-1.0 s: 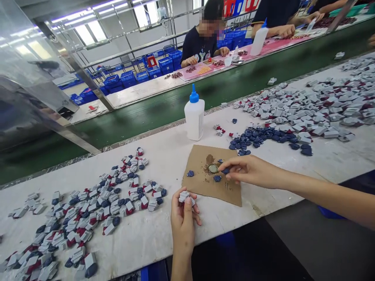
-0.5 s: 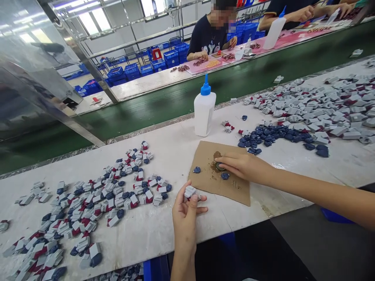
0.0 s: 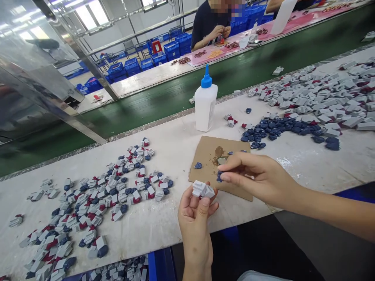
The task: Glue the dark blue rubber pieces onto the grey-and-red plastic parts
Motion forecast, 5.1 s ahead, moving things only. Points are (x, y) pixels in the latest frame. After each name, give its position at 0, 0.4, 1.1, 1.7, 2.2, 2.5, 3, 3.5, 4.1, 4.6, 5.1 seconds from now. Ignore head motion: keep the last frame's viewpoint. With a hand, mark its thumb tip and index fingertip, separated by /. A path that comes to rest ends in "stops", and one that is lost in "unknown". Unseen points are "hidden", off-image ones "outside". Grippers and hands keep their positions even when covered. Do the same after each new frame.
grey-and-red plastic part: (202, 190) (204, 193) (191, 186) (179, 181) stops
dark blue rubber piece: (220, 177) (217, 183) (203, 184) (185, 178) stops
grey-and-red plastic part: (192, 100) (192, 100) (192, 100) (192, 100) (166, 100) (168, 93) (213, 198) (206, 221) (196, 208) (206, 210) (212, 210)
dark blue rubber piece: hidden hidden hidden hidden hidden hidden hidden (266, 134) (221, 160) (221, 200) (222, 204)
left hand: (207, 193)/(197, 184) (213, 197)/(200, 188) (199, 189)/(191, 183) (161, 196)/(158, 186) (162, 111)/(159, 106) (157, 114)/(154, 111) (185, 189)/(186, 189) (195, 198)/(196, 199) (189, 197)/(196, 189) (213, 208)/(203, 198) (219, 212)/(206, 197)
right hand: (221, 174)/(218, 173) (219, 183)/(218, 183) (209, 163)/(197, 172) (210, 144)/(196, 141) unknown

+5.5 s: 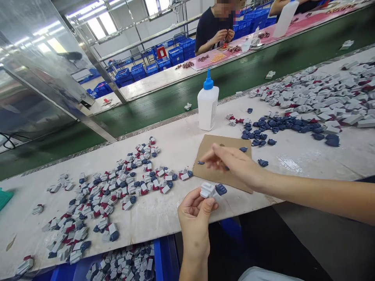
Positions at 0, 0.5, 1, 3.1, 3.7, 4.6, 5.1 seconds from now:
grey-and-red plastic part: (208, 190) (216, 195) (219, 191) hidden hidden hidden hidden
dark blue rubber piece: (221, 189) (225, 202) (226, 207) hidden hidden hidden hidden
grey-and-red plastic part: (188, 107) (188, 107) (188, 107) hidden (242, 177) (205, 184) (211, 188)
dark blue rubber piece: hidden hidden hidden hidden (264, 141) (225, 157) (222, 177)
left hand: (214, 194)/(206, 188) (207, 190)/(208, 177) (204, 191)/(212, 176) (143, 168)/(145, 164) (223, 184)/(213, 181) (214, 185)/(206, 182) (223, 187)/(215, 184)
right hand: (207, 149)/(200, 169) (197, 151)/(191, 178) (222, 151)/(200, 186) (149, 146)/(136, 134) (265, 144)/(261, 141) (228, 154)/(222, 154) (223, 179)/(218, 177)

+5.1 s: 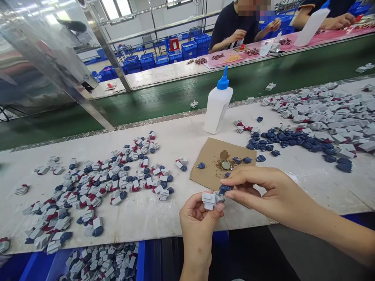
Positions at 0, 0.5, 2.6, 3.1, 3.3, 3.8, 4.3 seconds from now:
dark blue rubber piece: (225, 189) (214, 197) hidden hidden hidden hidden hidden
grey-and-red plastic part: (194, 104) (194, 104) hidden hidden hidden (187, 194) (189, 191)
dark blue rubber piece: hidden hidden hidden hidden (309, 142) (257, 152) (224, 164)
left hand: (224, 199)/(214, 194) (214, 202)/(209, 201) unknown
right hand: (226, 192)/(220, 188) (212, 206)/(210, 211) (143, 144)/(132, 132) (307, 138)/(301, 138) (306, 141)/(308, 142) (261, 152)/(255, 152) (229, 163)/(222, 161)

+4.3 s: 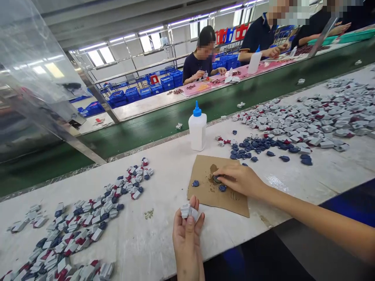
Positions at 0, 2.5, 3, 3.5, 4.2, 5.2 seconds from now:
grey-and-red plastic part: (179, 126) (179, 126) (141, 135) (140, 145) (146, 246) (194, 231)
dark blue rubber piece: hidden (256, 177) (248, 179) (237, 181) (220, 173) (207, 209)
left hand: (190, 212)/(189, 207) (226, 140)/(225, 139) (139, 134)/(135, 134) (141, 141)/(138, 142) (154, 240)/(153, 235) (210, 225)/(202, 218)
right hand: (220, 177)/(214, 176) (259, 178)/(253, 176) unknown

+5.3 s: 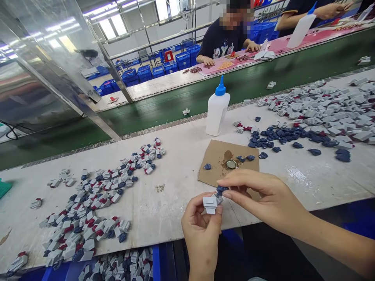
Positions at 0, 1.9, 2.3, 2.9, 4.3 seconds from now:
grey-and-red plastic part: (186, 112) (157, 121) (179, 181) (190, 184) (221, 180)
dark blue rubber piece: hidden hidden hidden (291, 150) (230, 176)
left hand: (221, 202)/(214, 197) (166, 118)/(162, 119) (180, 168)/(178, 175) (189, 181)/(184, 181) (228, 185)/(216, 188)

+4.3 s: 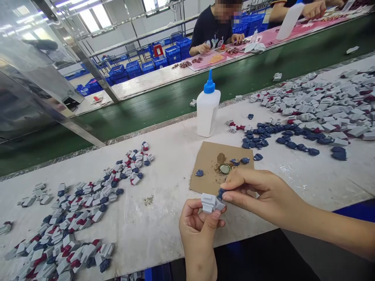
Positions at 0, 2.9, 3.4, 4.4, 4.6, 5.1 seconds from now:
grey-and-red plastic part: (212, 203) hidden hidden (143, 220) stops
dark blue rubber piece: (223, 193) hidden hidden (138, 215) stops
grey-and-red plastic part: (193, 102) hidden (183, 168) (203, 235) (205, 237) (229, 261)
dark blue rubber piece: hidden hidden (244, 141) (225, 170) (225, 171) (234, 223)
left hand: (221, 205)/(208, 206) (161, 107)/(158, 112) (173, 163)/(178, 153) (210, 223)/(197, 214) (216, 224)/(205, 219) (239, 243)/(223, 236)

